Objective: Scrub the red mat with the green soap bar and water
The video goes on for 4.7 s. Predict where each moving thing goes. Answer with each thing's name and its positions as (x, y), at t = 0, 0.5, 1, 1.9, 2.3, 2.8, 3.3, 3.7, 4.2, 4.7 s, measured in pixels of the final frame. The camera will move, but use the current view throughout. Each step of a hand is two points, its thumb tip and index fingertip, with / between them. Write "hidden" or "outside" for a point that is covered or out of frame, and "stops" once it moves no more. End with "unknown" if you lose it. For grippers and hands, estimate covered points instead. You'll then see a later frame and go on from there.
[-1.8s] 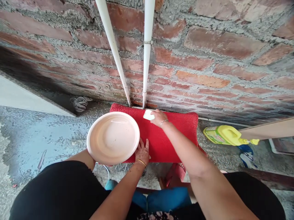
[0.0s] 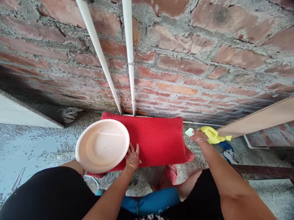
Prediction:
pale green soap bar: (190, 132) (138, 131) (187, 132) (163, 133) (172, 136) (160, 151) (162, 165) (164, 169) (154, 156) hidden
left hand: (139, 161)/(137, 145) (140, 162)/(137, 144) (139, 161)/(137, 144) (140, 161)/(137, 144) (140, 162)/(137, 144) (137, 166)/(137, 148) (137, 167)/(137, 147) (137, 164)/(137, 146) (137, 160)/(136, 145) (129, 170)/(132, 156)
right hand: (191, 137)/(191, 133) (144, 135)/(140, 130) (191, 138)/(189, 133) (166, 138)/(164, 132) (175, 142)/(172, 135) (163, 157)/(161, 150) (166, 178)/(163, 166) (169, 181)/(165, 169) (157, 163)/(156, 155) unknown

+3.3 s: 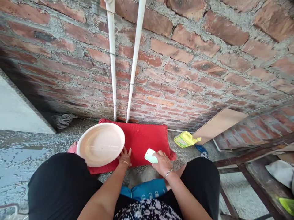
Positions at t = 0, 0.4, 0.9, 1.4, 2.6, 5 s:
pale green soap bar: (152, 156) (153, 158) (145, 153) hidden (140, 159) (144, 164)
left hand: (130, 166)/(130, 148) (130, 164)/(130, 148) (130, 161)/(129, 147) (123, 168)/(126, 157) (124, 167)/(123, 155) unknown
right hand: (155, 165)/(152, 157) (156, 166)/(154, 158) (147, 158)/(146, 153) unknown

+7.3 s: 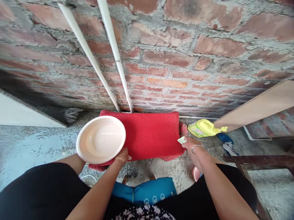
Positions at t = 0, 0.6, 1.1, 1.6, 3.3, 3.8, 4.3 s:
pale green soap bar: hidden (136, 133) (152, 130) (158, 126) hidden hidden (183, 135)

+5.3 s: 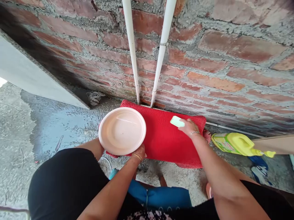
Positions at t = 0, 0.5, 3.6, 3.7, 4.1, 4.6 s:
pale green soap bar: (177, 122) (154, 113) (200, 138) (199, 138) (157, 135) (169, 141)
right hand: (177, 128)/(178, 120) (157, 119)/(157, 112) (198, 142)/(200, 135) (200, 144)/(202, 137) (163, 142)/(161, 134) (174, 149)/(174, 142)

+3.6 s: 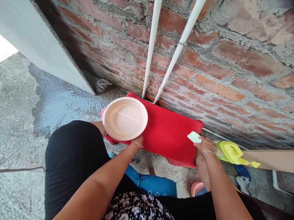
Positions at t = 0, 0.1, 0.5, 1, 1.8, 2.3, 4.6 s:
pale green soap bar: (194, 137) (194, 137) (155, 129) (166, 135) (163, 145) (155, 148) (145, 135)
right hand: (192, 141)/(195, 135) (193, 143)/(197, 137) (160, 135)/(160, 128) (170, 143)/(170, 137) (168, 151)/(166, 145) (160, 153)/(158, 146) (149, 141)/(149, 133)

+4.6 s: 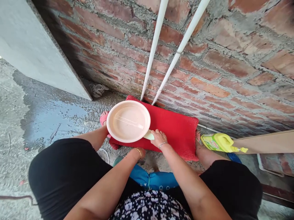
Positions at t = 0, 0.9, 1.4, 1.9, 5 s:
pale green soap bar: (149, 135) (193, 140) (172, 129) (174, 153) hidden
left hand: (145, 162)/(144, 158) (146, 159)/(147, 155) (150, 157)/(151, 153) (171, 161)/(173, 143) unknown
right hand: (154, 140)/(153, 133) (194, 144)/(193, 137) (176, 135)/(175, 128) (180, 159)/(177, 149) (173, 148)/(177, 139)

